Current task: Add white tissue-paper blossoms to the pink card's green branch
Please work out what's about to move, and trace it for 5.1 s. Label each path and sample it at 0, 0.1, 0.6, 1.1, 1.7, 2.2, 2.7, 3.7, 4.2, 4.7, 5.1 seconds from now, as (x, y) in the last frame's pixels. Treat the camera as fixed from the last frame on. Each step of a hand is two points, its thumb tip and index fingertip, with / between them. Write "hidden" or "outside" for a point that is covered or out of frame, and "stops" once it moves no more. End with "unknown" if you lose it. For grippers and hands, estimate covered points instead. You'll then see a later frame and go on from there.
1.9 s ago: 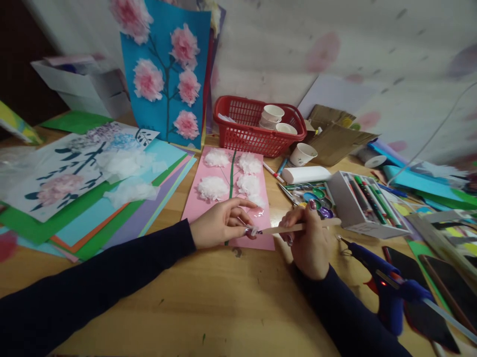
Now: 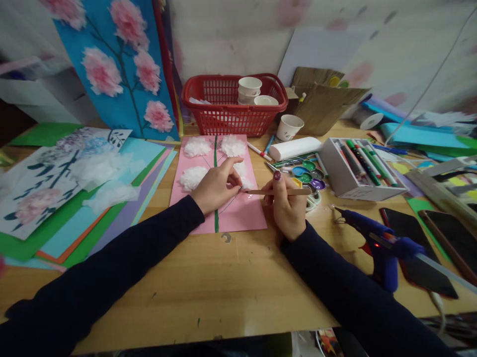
thin wooden stick: (277, 192) (274, 193) (271, 191) (258, 175) (292, 179) (296, 175) (293, 177) (276, 192) (264, 199) (280, 189) (272, 194)
left hand: (239, 188)/(245, 167) (238, 188)/(245, 167) (235, 197)/(235, 169) (232, 210)/(227, 174) (231, 215)/(225, 179) (122, 158)/(128, 143) (138, 158)/(139, 148) (231, 210)/(229, 183) (235, 216)/(235, 191) (235, 226)/(234, 194) (237, 224)/(235, 195)
right hand: (278, 174)/(265, 192) (272, 176)/(263, 193) (265, 176)/(263, 195) (252, 162)/(253, 180) (296, 158)/(285, 177) (305, 153)/(294, 172) (295, 153)/(289, 173) (277, 164)/(268, 196) (266, 168)/(260, 199) (285, 165)/(273, 190) (276, 168)/(268, 195)

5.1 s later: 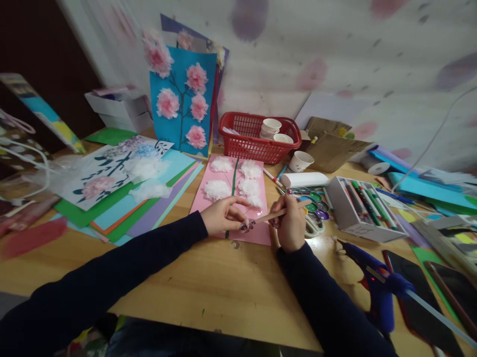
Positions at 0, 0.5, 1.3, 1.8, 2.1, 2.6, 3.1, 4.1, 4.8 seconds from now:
thin wooden stick: (281, 212) (280, 211) (285, 205) (284, 206) (282, 204) (280, 206) (291, 209) (285, 209) (293, 209)
small white tissue piece: (247, 224) (246, 221) (260, 205) (258, 205) (259, 206) (257, 205) (258, 202) hidden hidden
small white tissue piece: hidden hidden hidden hidden hidden hidden hidden (129, 164) (204, 186)
left hand: (248, 232)/(249, 208) (247, 226)/(247, 204) (253, 205)/(262, 188) (253, 204)/(263, 189) (246, 215)/(251, 188) (246, 214)/(250, 186) (212, 190)/(223, 181) (129, 165)/(124, 165) (202, 191)/(203, 177)
right hand: (287, 192)/(278, 212) (289, 190)/(276, 212) (296, 189)/(281, 203) (286, 192)/(275, 207) (281, 191)/(274, 205) (284, 193)/(274, 206) (297, 191)/(285, 209) (287, 194)/(279, 209) (298, 192)/(287, 206)

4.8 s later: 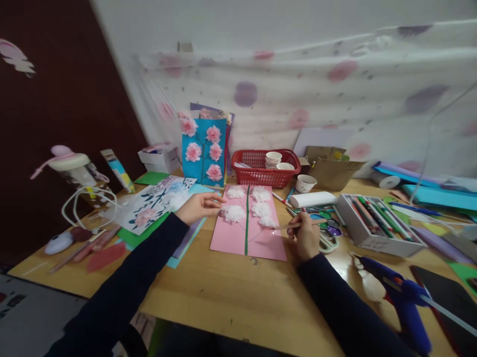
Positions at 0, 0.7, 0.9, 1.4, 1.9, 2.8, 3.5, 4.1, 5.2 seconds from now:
thin wooden stick: (300, 225) (295, 227) (298, 226) (305, 224) (296, 222) (294, 223) (285, 220) (304, 221) (304, 224)
small white tissue piece: (224, 210) (268, 232) (267, 234) (266, 223) (272, 225) (270, 225) (268, 224) (269, 223) hidden
left hand: (224, 213)/(224, 203) (266, 235)/(271, 224) (268, 236)/(271, 220) (263, 225)/(266, 215) (268, 224)/(278, 223) (270, 223)/(279, 216) (253, 239)/(252, 217) (254, 235)/(254, 220) (272, 229)/(275, 230)
right hand: (301, 209)/(294, 223) (298, 211)/(292, 227) (298, 210)/(293, 225) (311, 209)/(300, 221) (298, 208)/(291, 220) (293, 210)/(286, 224) (283, 207)/(281, 222) (309, 205)/(301, 219) (313, 209)/(299, 220)

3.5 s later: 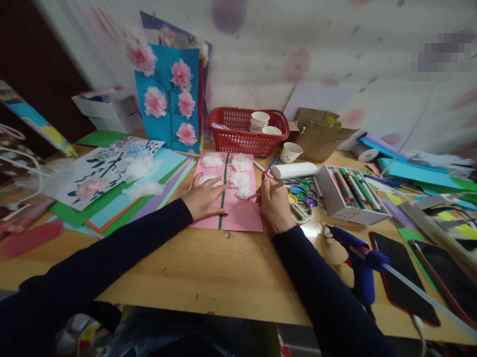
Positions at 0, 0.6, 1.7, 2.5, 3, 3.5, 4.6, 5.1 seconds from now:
thin wooden stick: (264, 191) (284, 192) (285, 196) (291, 191) (290, 193) (286, 192) (270, 198) (264, 203)
small white tissue piece: hidden hidden hidden hidden hidden (126, 159) (227, 204) (230, 211)
left hand: (228, 212)/(229, 188) (229, 208)/(230, 191) (248, 203)/(251, 204) (151, 214)/(154, 218) (124, 188)/(112, 206) (125, 160)/(129, 160) (231, 211)/(224, 197) (232, 212)/(227, 198)
right hand: (263, 177)/(260, 194) (293, 175)/(281, 191) (298, 180)/(280, 192) (296, 179)/(289, 188) (291, 183)/(287, 188) (286, 181)/(285, 190) (271, 182)/(266, 198) (264, 186)/(258, 203)

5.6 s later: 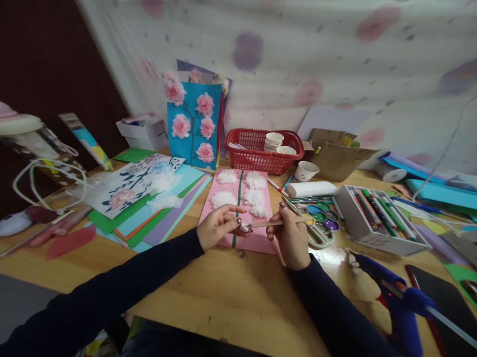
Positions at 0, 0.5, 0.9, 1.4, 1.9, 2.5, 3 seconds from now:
thin wooden stick: (280, 222) (278, 223) (297, 216) (293, 213) (294, 212) (293, 213) (284, 213)
small white tissue piece: (245, 228) (244, 229) (245, 220) (264, 215) (267, 214) (266, 213) (259, 212)
left hand: (246, 221)/(244, 213) (247, 230)/(241, 216) (246, 225)/(241, 218) (267, 215)/(269, 212) (263, 215)/(271, 207) (263, 214)/(270, 201) (252, 210)/(258, 199)
right hand: (281, 205)/(275, 221) (278, 206)/(271, 222) (301, 200)/(289, 216) (299, 198)/(285, 213) (300, 198)/(286, 211) (293, 200)/(282, 213) (275, 202)/(271, 211)

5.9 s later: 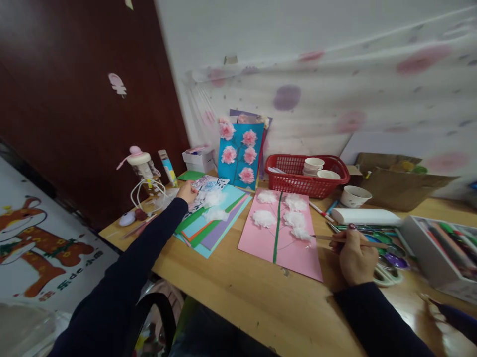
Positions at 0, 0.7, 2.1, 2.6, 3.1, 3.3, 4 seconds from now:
thin wooden stick: (347, 241) (351, 242) (335, 244) (339, 241) (333, 237) (339, 239) (328, 240)
small white tissue piece: (198, 188) (241, 201) (299, 245) (293, 233) (303, 237) (308, 236) (308, 236)
left hand: (200, 187)/(198, 184) (237, 202)/(238, 191) (300, 249)/(294, 229) (290, 237)/(284, 217) (297, 237)/(299, 218) (300, 237)/(304, 220) (301, 239)/(305, 223)
right hand: (351, 227)/(336, 238) (352, 227)/(339, 239) (336, 227)/(327, 243) (345, 224)/(331, 239) (338, 224)/(325, 237) (342, 226)/(327, 238) (324, 228)/(317, 238)

